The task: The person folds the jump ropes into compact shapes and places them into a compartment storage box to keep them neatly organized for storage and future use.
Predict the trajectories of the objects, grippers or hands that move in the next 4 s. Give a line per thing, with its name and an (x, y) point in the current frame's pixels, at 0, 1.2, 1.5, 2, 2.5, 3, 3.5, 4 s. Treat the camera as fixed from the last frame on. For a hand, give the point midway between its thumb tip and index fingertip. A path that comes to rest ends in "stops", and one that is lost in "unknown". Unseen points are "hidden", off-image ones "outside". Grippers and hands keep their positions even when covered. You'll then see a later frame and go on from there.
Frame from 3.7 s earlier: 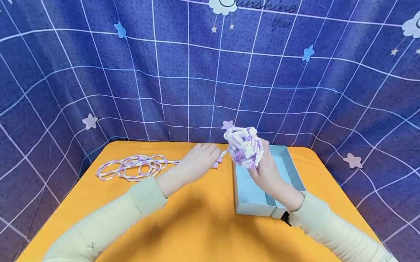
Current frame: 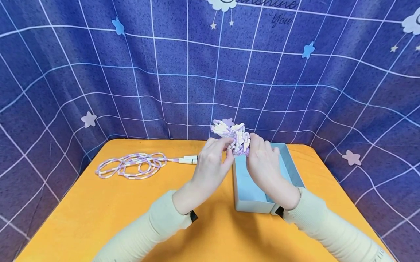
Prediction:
purple and white beaded jump rope: (236, 138) (232, 140) (232, 142) (237, 140) (255, 141) (271, 147) (275, 155) (275, 162)
left hand: (227, 145) (226, 153) (225, 155) (230, 152) (217, 145) (207, 153) (201, 160) (198, 161)
right hand: (247, 142) (248, 143) (249, 144) (251, 149) (269, 153) (281, 161) (284, 169) (282, 177)

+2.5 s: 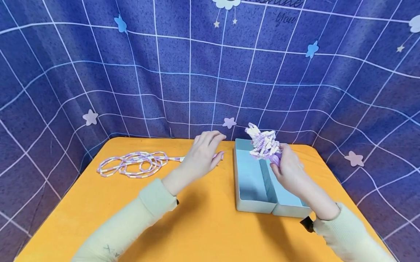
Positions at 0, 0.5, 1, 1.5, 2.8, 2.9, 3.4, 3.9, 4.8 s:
purple and white beaded jump rope: (265, 144) (277, 149) (280, 156) (279, 163) (275, 161) (284, 168) stops
purple and white beaded jump rope: (149, 162) (149, 162) (149, 162) (149, 162) (165, 161) (166, 161) (171, 163) (185, 168) (222, 163)
left hand: (219, 145) (208, 153) (202, 160) (199, 160) (200, 159) (200, 158) (204, 156) (211, 153) (213, 161)
right hand: (272, 154) (283, 161) (286, 170) (284, 178) (276, 165) (271, 162) (243, 156) (229, 155) (232, 154)

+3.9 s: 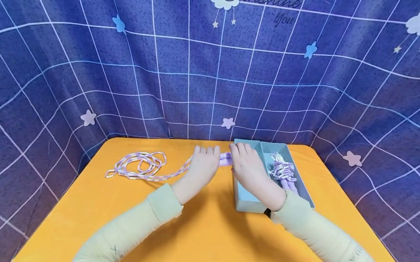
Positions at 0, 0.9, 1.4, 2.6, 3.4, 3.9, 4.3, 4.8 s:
purple and white beaded jump rope: (184, 169) (221, 164) (221, 164) (224, 162) (228, 144) (235, 127) (240, 125) (240, 130)
left hand: (210, 153) (212, 162) (210, 162) (213, 160) (194, 165) (194, 170) (193, 178) (196, 173)
right hand: (229, 156) (231, 154) (228, 156) (232, 152) (249, 136) (262, 123) (269, 122) (264, 126)

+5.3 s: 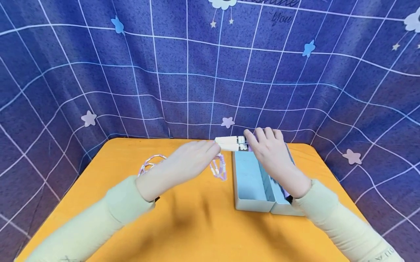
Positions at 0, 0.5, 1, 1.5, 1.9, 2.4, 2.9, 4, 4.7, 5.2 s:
purple and white beaded jump rope: (228, 145) (219, 154) (216, 162) (219, 158) (221, 155) (227, 146) (232, 134) (229, 145) (221, 161) (217, 170)
left hand: (208, 152) (212, 137) (214, 135) (210, 140) (200, 142) (192, 151) (196, 166) (217, 168) (211, 135) (205, 126)
right hand: (246, 135) (234, 142) (226, 153) (232, 152) (237, 147) (245, 139) (252, 132) (244, 140) (235, 154) (231, 159)

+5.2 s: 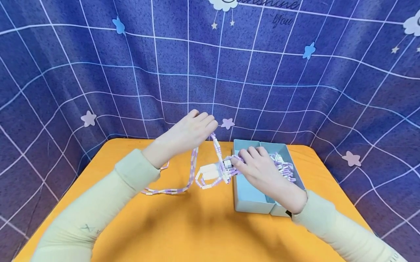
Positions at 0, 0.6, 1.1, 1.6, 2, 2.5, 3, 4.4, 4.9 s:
purple and white beaded jump rope: (217, 171) (219, 178) (222, 182) (222, 181) (221, 173) (227, 144) (233, 127) (234, 154) (219, 169)
left hand: (206, 127) (199, 127) (190, 126) (193, 138) (198, 146) (209, 159) (221, 173) (225, 144) (210, 124)
right hand: (231, 161) (234, 165) (235, 167) (239, 168) (239, 161) (244, 143) (247, 128) (237, 146) (230, 159)

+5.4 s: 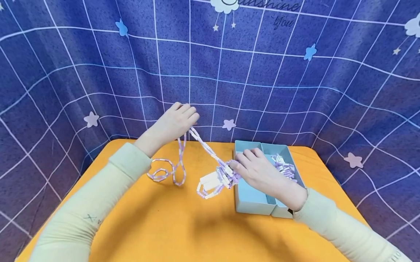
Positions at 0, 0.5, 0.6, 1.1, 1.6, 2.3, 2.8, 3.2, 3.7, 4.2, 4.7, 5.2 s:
purple and white beaded jump rope: (220, 179) (221, 185) (221, 187) (218, 178) (223, 157) (236, 139) (237, 139) (234, 144) (231, 160) (223, 169) (221, 180) (223, 185)
left hand: (191, 119) (185, 123) (186, 125) (192, 140) (197, 157) (208, 176) (214, 181) (219, 168) (218, 149) (213, 143) (204, 130) (194, 123)
right hand: (230, 165) (228, 170) (228, 170) (231, 163) (237, 153) (247, 140) (251, 138) (247, 140) (238, 150) (234, 159) (231, 168) (233, 169)

